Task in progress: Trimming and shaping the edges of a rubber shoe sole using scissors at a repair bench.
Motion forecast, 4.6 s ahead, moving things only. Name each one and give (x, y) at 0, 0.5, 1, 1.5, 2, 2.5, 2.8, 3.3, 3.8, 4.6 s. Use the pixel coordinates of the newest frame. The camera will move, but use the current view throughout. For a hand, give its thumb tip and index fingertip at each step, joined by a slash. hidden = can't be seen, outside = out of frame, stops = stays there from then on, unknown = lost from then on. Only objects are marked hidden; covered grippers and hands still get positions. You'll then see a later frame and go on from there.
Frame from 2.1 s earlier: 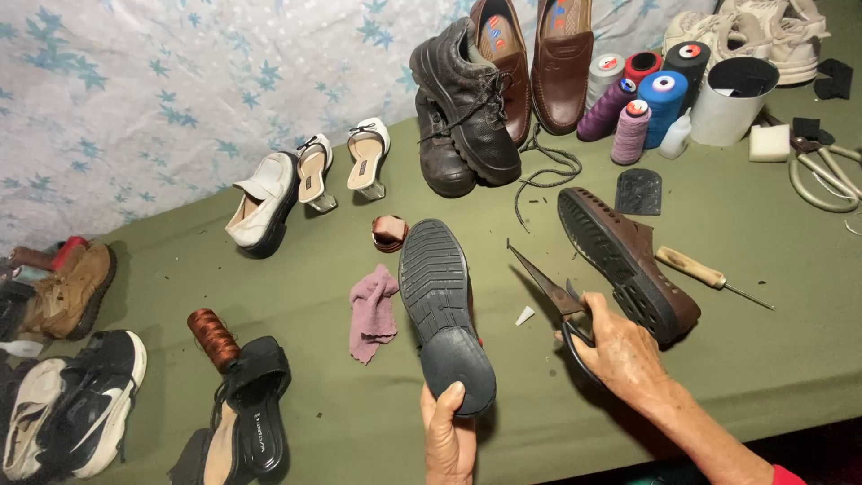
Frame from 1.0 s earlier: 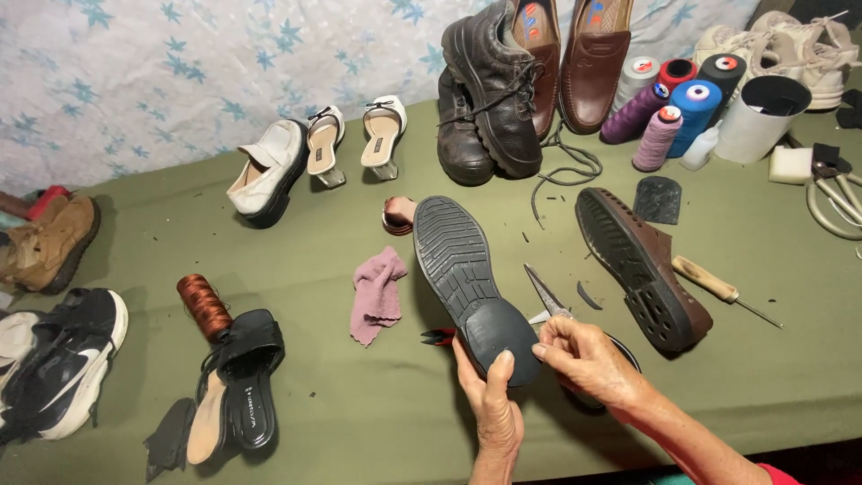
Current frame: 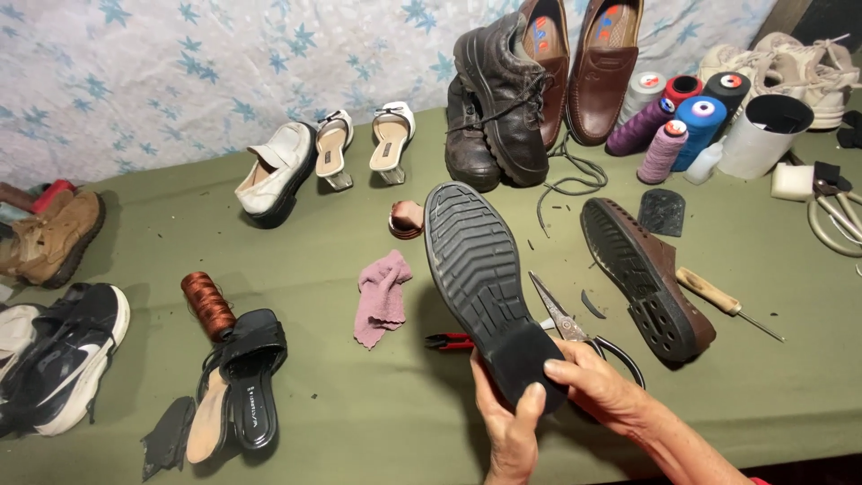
brown loafer with black rubber sole: (489, 296) (497, 309) (494, 312) (502, 314) (473, 302) (506, 309) (548, 322) (553, 324) (561, 328) (539, 332)
large rusty scissors: (570, 330) (570, 330) (570, 330) (566, 332) (595, 339) (643, 421) (633, 412) (643, 407) (657, 398) (637, 384)
left hand: (537, 385)/(499, 337) (536, 410)/(501, 350) (487, 379)/(486, 348) (485, 356)/(493, 336) (485, 357)/(477, 326) (512, 413)/(500, 354) (534, 429)/(529, 368) (538, 423)/(520, 357) (549, 413)/(535, 363) (527, 384)/(524, 358)
right hand: (543, 367)/(528, 373) (559, 402)/(530, 365) (593, 371)/(603, 347) (581, 380)/(594, 338) (604, 385)/(598, 349) outside/(632, 401) (659, 477)/(647, 379) (667, 478)/(659, 376) (678, 458)/(647, 384) (638, 413)/(612, 372)

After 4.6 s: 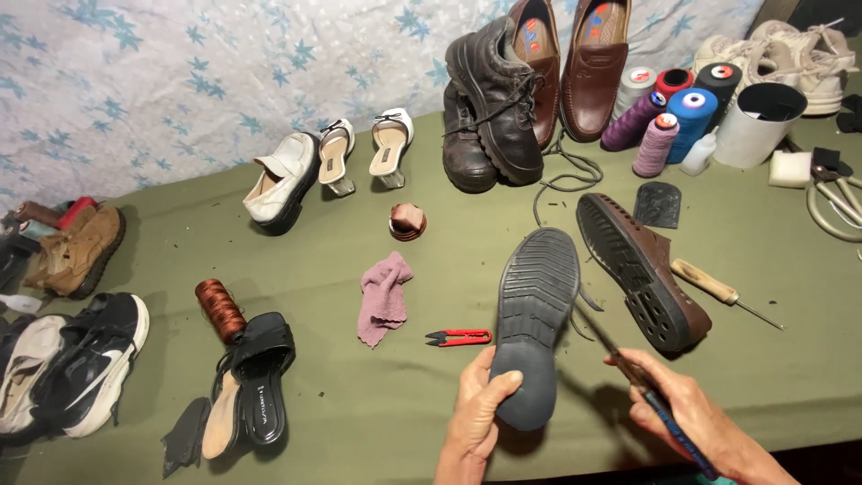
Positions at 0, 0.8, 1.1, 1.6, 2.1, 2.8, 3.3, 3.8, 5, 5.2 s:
large rusty scissors: (633, 375) (614, 403) (617, 405) (631, 390) (554, 402) (552, 384) (544, 384) (554, 386) (549, 395) (546, 395)
left hand: (520, 375)/(519, 351) (521, 399)/(513, 354) (524, 403)/(516, 356) (516, 386)/(489, 350) (517, 369)/(493, 345) (528, 361)/(503, 338) (510, 378)/(496, 334) (525, 378)/(495, 337) (491, 369)/(493, 340) (491, 370)/(494, 341)
right hand: (634, 402)/(608, 363) (617, 453)/(634, 374) (620, 456)/(636, 372) (632, 431)/(621, 385) (549, 424)/(558, 358) (552, 407)/(548, 352) (542, 406)/(541, 349) (549, 411)/(551, 353) stops

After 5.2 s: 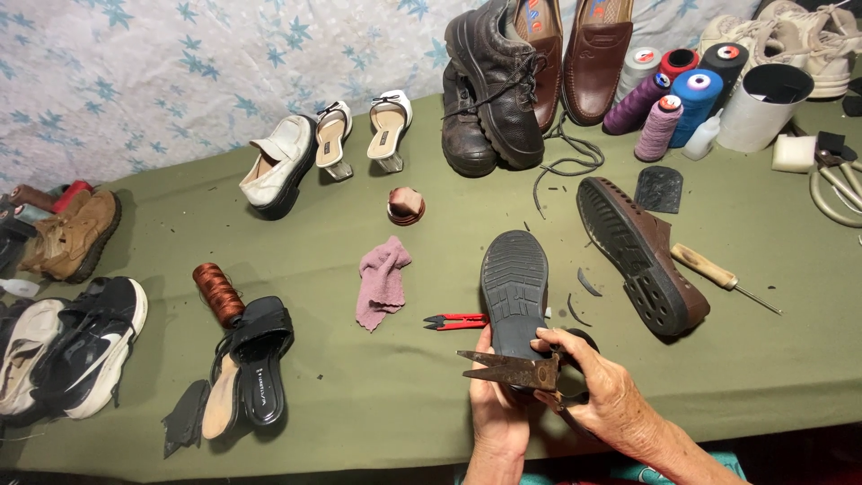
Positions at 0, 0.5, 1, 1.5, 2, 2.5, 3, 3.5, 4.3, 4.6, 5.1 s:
brown loafer with black rubber sole: (516, 306) (520, 315) (503, 320) (499, 316) (525, 322) (546, 324) (547, 319) (553, 320) (563, 337) (558, 330) (553, 322)
large rusty scissors: (541, 375) (578, 354) (606, 391) (604, 408) (603, 415) (600, 415) (595, 409) (591, 408) (626, 348) (548, 359) (518, 351)
left hand: (486, 350)/(491, 322) (519, 368)/(491, 326) (493, 404)/(462, 330) (496, 416)/(451, 330) (505, 422)/(465, 328) (520, 422)/(484, 327) (519, 411)/(486, 317) (520, 408)/(489, 313) (519, 407)/(501, 309) (516, 385)/(508, 312) (498, 363)/(494, 313)
right hand: (539, 393)/(542, 336) (556, 390)/(564, 329) (607, 441)/(603, 373) (597, 456)/(614, 378) (602, 467)/(596, 393) (595, 463)/(590, 397) (590, 451)/(584, 399) (579, 442)/(579, 402) (617, 391)/(619, 335) (542, 387)/(544, 343) (541, 369)/(525, 328)

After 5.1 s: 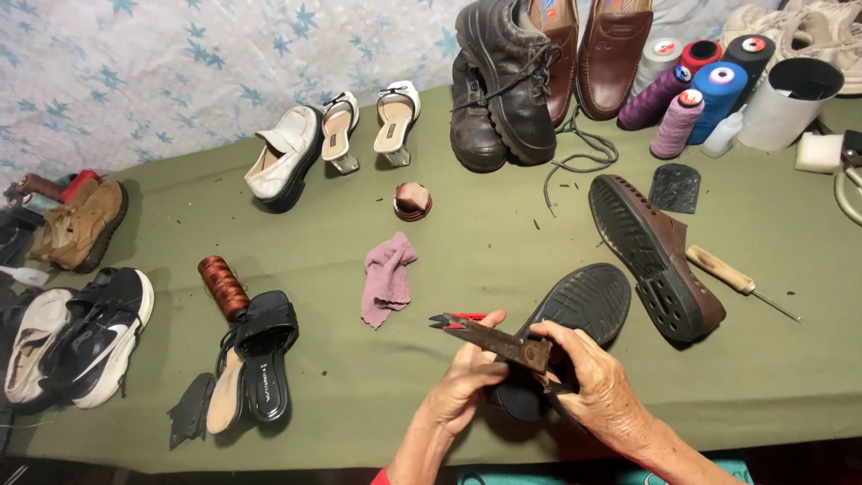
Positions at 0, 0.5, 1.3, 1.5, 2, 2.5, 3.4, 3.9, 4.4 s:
brown loafer with black rubber sole: (566, 326) (549, 312) (538, 315) (536, 319) (516, 357) (534, 411) (535, 404) (545, 403) (547, 407)
large rusty scissors: (529, 354) (515, 316) (495, 313) (492, 320) (566, 323) (631, 375) (588, 403) (593, 411) (591, 414)
left hand: (509, 367)/(505, 314) (468, 382)/(490, 336) (503, 371)/(451, 332) (495, 351)/(447, 331) (487, 361)/(450, 326) (470, 412)/(454, 347) (483, 397)/(469, 334) (494, 398)/(486, 338) (499, 401)/(492, 340)
right hand: (553, 373)/(536, 332) (527, 348)/(516, 299) (515, 356)/(503, 297) (517, 359)/(501, 302) (549, 357)/(547, 304) (634, 431)/(618, 355) (590, 459)/(597, 376) (594, 462)/(593, 389) (596, 461)/(589, 395)

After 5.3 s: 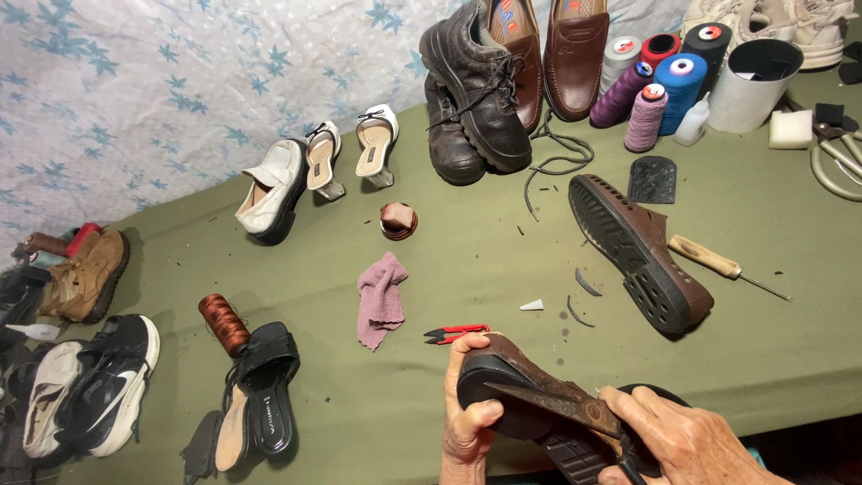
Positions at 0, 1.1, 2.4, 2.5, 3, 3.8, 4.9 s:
brown loafer with black rubber sole: (543, 411) (551, 405) (542, 407) (542, 404) (545, 399) (557, 338) (568, 343)
large rusty scissors: (597, 416) (601, 409) (596, 413) (596, 409) (594, 402) (594, 320) (599, 318)
left hand: (495, 407)/(485, 346) (500, 394)/(483, 336) (493, 399)/(479, 340) (492, 396)/(479, 337) (501, 390)/(486, 333) (502, 302)/(496, 247) (515, 304)/(509, 251)
right hand: (601, 467)/(602, 393) (603, 472)/(607, 387) (598, 466)/(600, 393) (600, 459)/(604, 391) (593, 451)/(595, 385) (586, 367)/(593, 318) (591, 369)/(607, 300)

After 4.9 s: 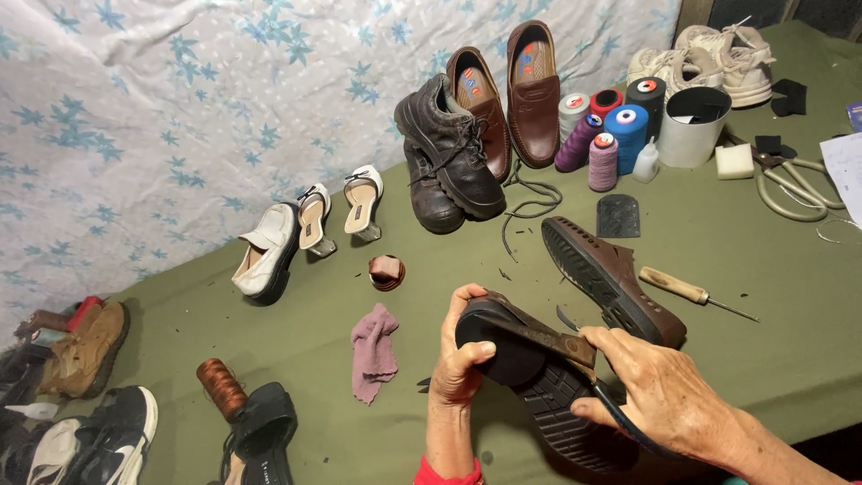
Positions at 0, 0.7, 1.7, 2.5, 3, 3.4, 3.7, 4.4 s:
brown loafer with black rubber sole: (544, 380) (551, 384) (557, 396) (558, 401) (566, 413) (564, 411) (554, 391) (542, 359)
large rusty scissors: (576, 353) (579, 368) (599, 386) (595, 396) (615, 391) (628, 387) (645, 383) (587, 407)
left hand: (491, 346)/(483, 295) (498, 362)/(489, 309) (506, 377)/(496, 323) (510, 381)/(497, 328) (513, 388)/(501, 333) (508, 377)/(497, 326) (498, 370)/(475, 327) (475, 367)/(440, 344)
right hand: (574, 405)/(582, 335) (570, 428)/(587, 350) (595, 444)/(599, 372) (589, 453)/(605, 379) (607, 433)/(597, 391) (623, 434)/(616, 392) (641, 443)/(641, 383) (589, 452)/(585, 405)

